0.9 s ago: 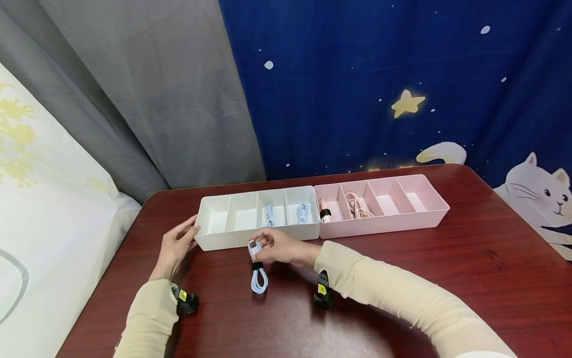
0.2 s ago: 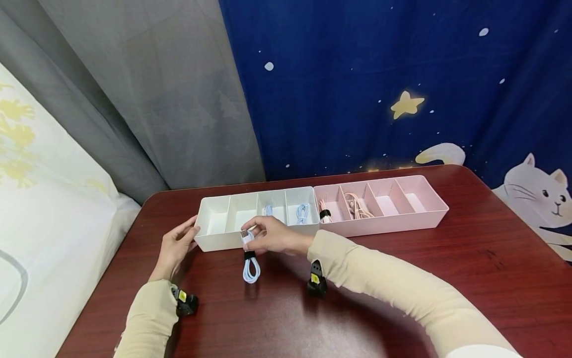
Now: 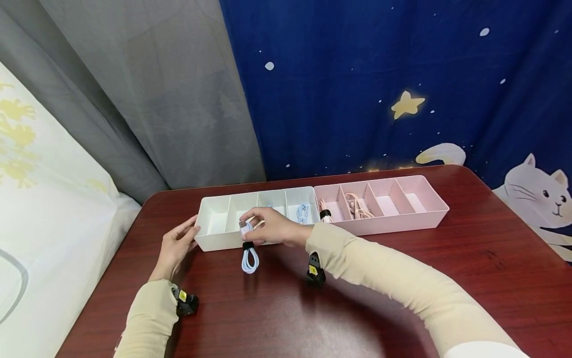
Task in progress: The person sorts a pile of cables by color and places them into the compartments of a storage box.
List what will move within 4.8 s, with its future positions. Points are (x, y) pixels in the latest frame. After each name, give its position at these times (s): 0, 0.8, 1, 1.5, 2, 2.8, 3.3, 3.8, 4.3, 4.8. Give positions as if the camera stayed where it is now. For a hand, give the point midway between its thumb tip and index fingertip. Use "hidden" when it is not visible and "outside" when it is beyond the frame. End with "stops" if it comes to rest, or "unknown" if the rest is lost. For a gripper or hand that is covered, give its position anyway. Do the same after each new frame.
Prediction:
light blue coiled cable with black strap: (248, 248) (243, 230) (243, 225) (244, 216) (243, 211) (245, 208) (246, 206) (243, 211) (240, 214) (238, 215)
right hand: (236, 231) (230, 214) (229, 209) (232, 201) (232, 194) (235, 192) (235, 191) (234, 197) (231, 200) (229, 202)

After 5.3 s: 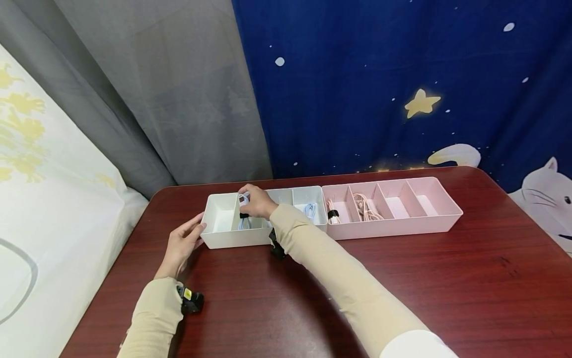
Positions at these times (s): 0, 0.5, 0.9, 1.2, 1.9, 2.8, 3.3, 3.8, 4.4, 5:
light blue coiled cable with black strap: (244, 215) (243, 216) (243, 217) (243, 218) (242, 220) (244, 220) (244, 221) (252, 225) (252, 225) hidden
right hand: (234, 202) (233, 203) (232, 205) (231, 206) (230, 207) (234, 206) (234, 206) (233, 205) (235, 207) (238, 218)

